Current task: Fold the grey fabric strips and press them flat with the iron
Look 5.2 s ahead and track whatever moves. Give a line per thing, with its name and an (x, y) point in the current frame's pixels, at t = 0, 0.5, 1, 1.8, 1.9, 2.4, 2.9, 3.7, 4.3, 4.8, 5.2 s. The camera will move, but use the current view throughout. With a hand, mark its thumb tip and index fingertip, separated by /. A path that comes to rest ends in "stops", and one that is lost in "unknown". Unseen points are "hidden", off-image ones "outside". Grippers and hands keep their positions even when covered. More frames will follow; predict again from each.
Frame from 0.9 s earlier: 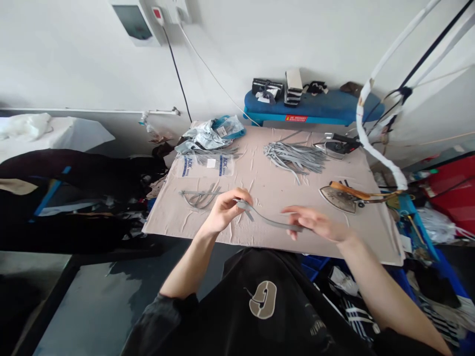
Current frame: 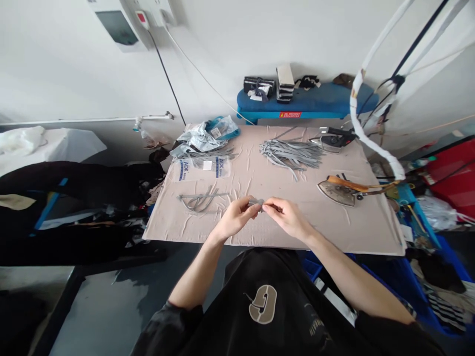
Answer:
knotted grey fabric strip: (256, 203) (289, 171) (266, 206) (269, 203) (269, 203) (268, 203) (267, 203) (266, 204) (264, 205) (261, 203) (261, 200)
steam iron with wooden handle: (339, 190) (339, 190) (339, 190) (339, 190) (339, 190) (339, 190) (339, 189) (324, 211) (320, 211) (313, 210) (308, 209)
left hand: (261, 204)/(255, 214) (263, 165)/(262, 173) (255, 207)/(255, 205) (299, 203)/(298, 198) (300, 204)/(298, 198) (300, 202)/(298, 198) (301, 203)/(297, 198) (299, 201)/(298, 198) (295, 202)/(296, 198) (288, 203)/(288, 200) (280, 204)/(280, 201)
right hand: (261, 208)/(261, 216) (334, 184)/(327, 191) unknown

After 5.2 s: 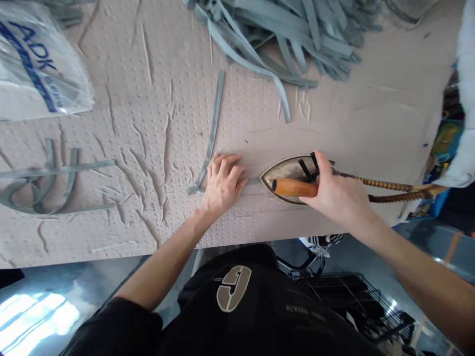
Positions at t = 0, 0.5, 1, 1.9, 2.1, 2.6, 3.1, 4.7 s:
knotted grey fabric strip: (203, 175) (204, 150) (200, 173) (201, 175) (202, 170) (207, 188) (210, 187) (201, 187)
steam iron with wooden handle: (295, 180) (274, 182) (248, 184) (246, 186) (236, 185) (304, 177) (316, 173) (300, 181)
left hand: (244, 179)/(245, 172) (220, 183)/(219, 181) (198, 188)/(197, 185) (190, 188)/(194, 192) (188, 188)/(191, 194) (187, 189)/(187, 195) (201, 177)/(202, 176) (258, 176)/(263, 168)
right hand: (298, 190)/(320, 154) (271, 193)/(291, 156) (244, 198)/(258, 155) (240, 197)/(252, 154) (232, 196)/(239, 159) (308, 186)/(317, 167) (330, 182)/(341, 146) (306, 190)/(329, 153)

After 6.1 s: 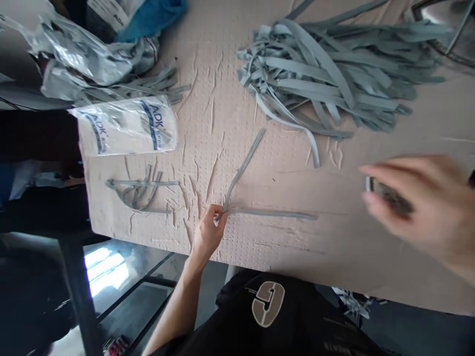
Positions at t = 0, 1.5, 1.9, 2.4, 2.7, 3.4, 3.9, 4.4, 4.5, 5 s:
knotted grey fabric strip: (236, 210) (239, 188) (241, 187) (243, 188) (244, 189) (245, 188) (244, 188) (241, 188) (241, 188) (233, 188)
steam iron with wooden handle: (390, 196) (412, 203) (412, 203) (412, 203) (412, 203) (385, 209) (353, 208) (332, 204) (331, 204) (314, 203)
left hand: (226, 214)/(223, 215) (282, 214)/(295, 199) (288, 214)/(303, 197) (299, 215)/(309, 199) (300, 214)/(309, 197) (297, 215)/(310, 200) (295, 216)/(304, 198) (278, 216)/(293, 200) (274, 216)/(289, 200) (261, 208)/(269, 197)
right hand: (333, 198)/(325, 182) (300, 219)/(297, 200) (306, 222)/(302, 202) (312, 222)/(305, 203) (314, 222)/(307, 204) (390, 210)/(443, 178) (354, 218)/(390, 183) (328, 215)/(360, 177) (325, 215)/(357, 178) (308, 215)/(332, 178)

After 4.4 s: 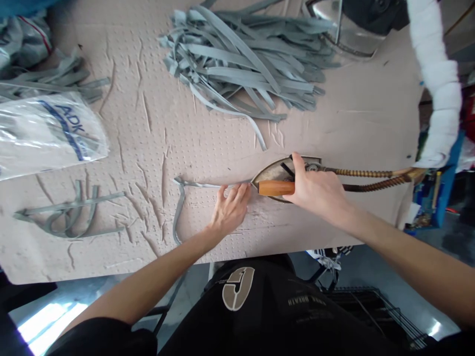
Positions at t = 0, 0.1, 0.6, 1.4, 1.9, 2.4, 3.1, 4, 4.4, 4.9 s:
knotted grey fabric strip: (199, 185) (199, 185) (190, 186) (196, 199) (195, 199) (195, 196) (190, 200) (183, 200) (187, 207) (185, 204)
steam iron with wooden handle: (283, 180) (282, 180) (267, 183) (266, 185) (251, 188) (250, 188) (228, 193) (213, 196) (215, 196) (220, 195)
left hand: (242, 203)/(252, 185) (238, 204)/(249, 186) (222, 199)/(229, 187) (183, 198)/(188, 199) (186, 200)/(191, 200) (185, 199)/(190, 192) (186, 201)/(189, 192) (181, 202)/(181, 197) (182, 201)/(185, 201) (181, 206)/(183, 208)
right hand: (280, 190)/(299, 152) (278, 191)/(296, 153) (264, 194)/(277, 157) (265, 195)/(280, 152) (246, 200)/(259, 155) (247, 199)/(261, 154) (229, 203)/(235, 158) (213, 207)/(217, 161) (214, 207)/(223, 160) (223, 205)/(224, 163)

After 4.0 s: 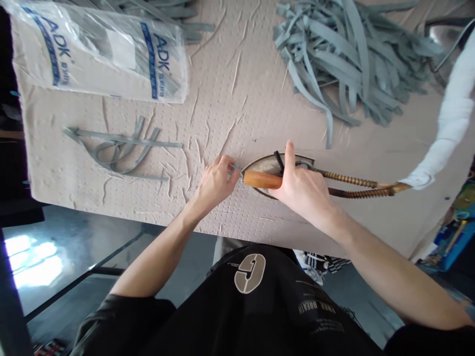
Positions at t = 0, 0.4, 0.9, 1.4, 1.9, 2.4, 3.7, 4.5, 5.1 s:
knotted grey fabric strip: (236, 170) (235, 178) (235, 174) (233, 173) (238, 172) (236, 165) (239, 178) stops
steam iron with wooden handle: (272, 175) (273, 176) (273, 176) (268, 177) (337, 184) (339, 182) (279, 180) (268, 181) (278, 183)
left hand: (234, 171)/(235, 167) (232, 171)/(234, 171) (230, 174)/(232, 177) (226, 174)/(227, 176) (224, 174)/(224, 176) (255, 182)/(264, 166) (228, 194)/(238, 183) (232, 184)/(230, 179) (231, 184)/(231, 182)
right hand: (269, 184)/(291, 142) (270, 185)/(297, 143) (276, 186)/(294, 146) (274, 186)/(282, 167) (341, 189)/(352, 176) (344, 193)/(374, 159) (277, 190)/(299, 148) (264, 192)/(285, 151) (278, 194)/(299, 152)

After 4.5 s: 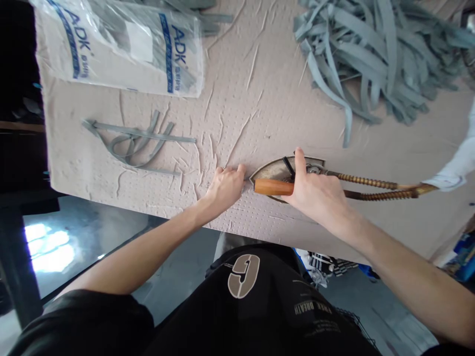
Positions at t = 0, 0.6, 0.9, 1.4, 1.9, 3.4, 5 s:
knotted grey fabric strip: (246, 179) (249, 178) (252, 177) (245, 178) (246, 182) (242, 179) (160, 136)
steam iron with wooden handle: (281, 179) (291, 181) (287, 180) (280, 179) (279, 178) (308, 180) (396, 181)
left hand: (243, 181)/(241, 176) (242, 181)/(242, 179) (240, 182)/(243, 184) (235, 182)/(242, 183) (240, 180)/(242, 186) (229, 182)/(229, 182) (151, 147)/(150, 135)
right hand: (277, 190)/(301, 148) (291, 192)/(315, 149) (285, 190)/(309, 149) (280, 190)/(299, 149) (280, 190)/(299, 149) (311, 189)/(327, 160) unknown

